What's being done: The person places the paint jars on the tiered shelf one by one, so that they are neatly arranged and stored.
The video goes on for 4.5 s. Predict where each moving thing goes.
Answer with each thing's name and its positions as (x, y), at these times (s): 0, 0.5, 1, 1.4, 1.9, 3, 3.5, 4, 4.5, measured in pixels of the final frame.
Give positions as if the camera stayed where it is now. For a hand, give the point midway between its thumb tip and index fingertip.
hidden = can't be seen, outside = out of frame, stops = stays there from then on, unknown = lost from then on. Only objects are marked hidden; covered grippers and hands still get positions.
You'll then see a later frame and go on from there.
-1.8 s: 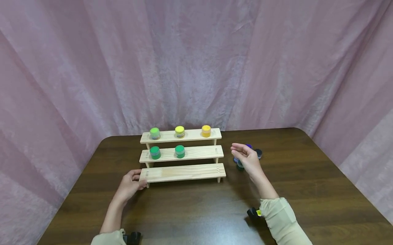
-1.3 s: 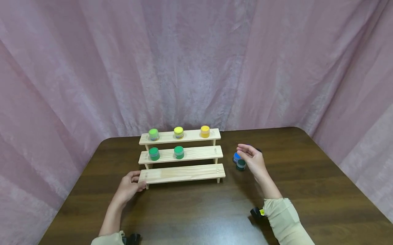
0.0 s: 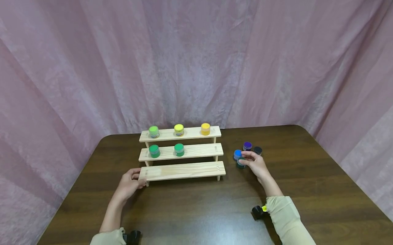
dark green paint jar: (241, 163) (241, 162) (242, 162) (242, 163) (241, 161) (237, 156) (237, 153) (234, 150) (225, 147)
right hand: (238, 156) (237, 159) (237, 161) (237, 161) (236, 160) (232, 154) (232, 151) (229, 147) (221, 144)

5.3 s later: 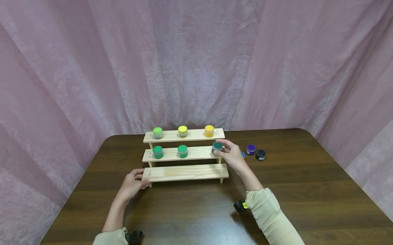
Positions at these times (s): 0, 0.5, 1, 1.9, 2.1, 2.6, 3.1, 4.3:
right hand: (213, 145) (209, 145) (208, 147) (208, 146) (210, 145) (213, 144) (218, 143) (239, 140)

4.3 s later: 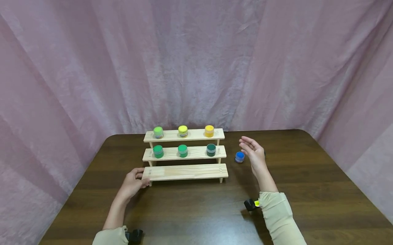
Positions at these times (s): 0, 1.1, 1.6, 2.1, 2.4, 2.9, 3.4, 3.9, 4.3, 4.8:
blue paint jar: (239, 157) (239, 157) (239, 157) (240, 157) (240, 157) (240, 157) (238, 157) (239, 151) (238, 148) (233, 146)
right hand: (239, 140) (239, 149) (237, 154) (237, 155) (237, 155) (237, 154) (236, 153) (237, 148) (236, 145) (231, 143)

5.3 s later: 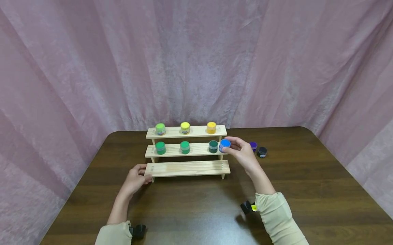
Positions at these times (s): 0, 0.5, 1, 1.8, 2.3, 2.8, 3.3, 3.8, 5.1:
blue paint jar: (225, 146) (209, 154) (197, 151) (176, 156) (166, 160) (163, 164) (161, 167) stops
right hand: (222, 143) (206, 151) (194, 148) (173, 153) (162, 157) (159, 161) (157, 165) (157, 166) (165, 158)

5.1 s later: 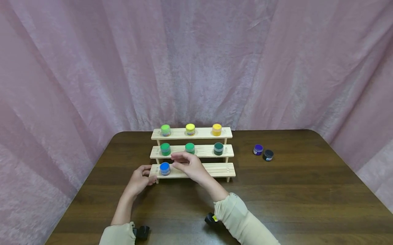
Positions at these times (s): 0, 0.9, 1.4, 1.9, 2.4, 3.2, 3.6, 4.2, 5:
right hand: (170, 159) (200, 149) (217, 141) (230, 141) (241, 141) (255, 143) (255, 143) (255, 144) (254, 146)

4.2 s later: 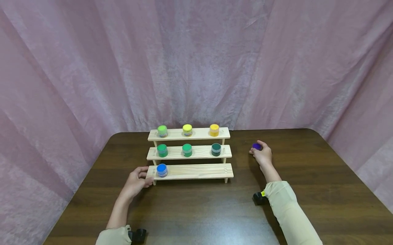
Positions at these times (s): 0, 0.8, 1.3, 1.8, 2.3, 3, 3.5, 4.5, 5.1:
purple paint jar: (256, 148) (255, 149) (254, 148) (252, 147) (251, 148) (252, 148) (250, 147) (243, 148) (234, 148)
right hand: (253, 144) (252, 146) (251, 145) (250, 144) (248, 145) (249, 145) (247, 144) (240, 144) (231, 145)

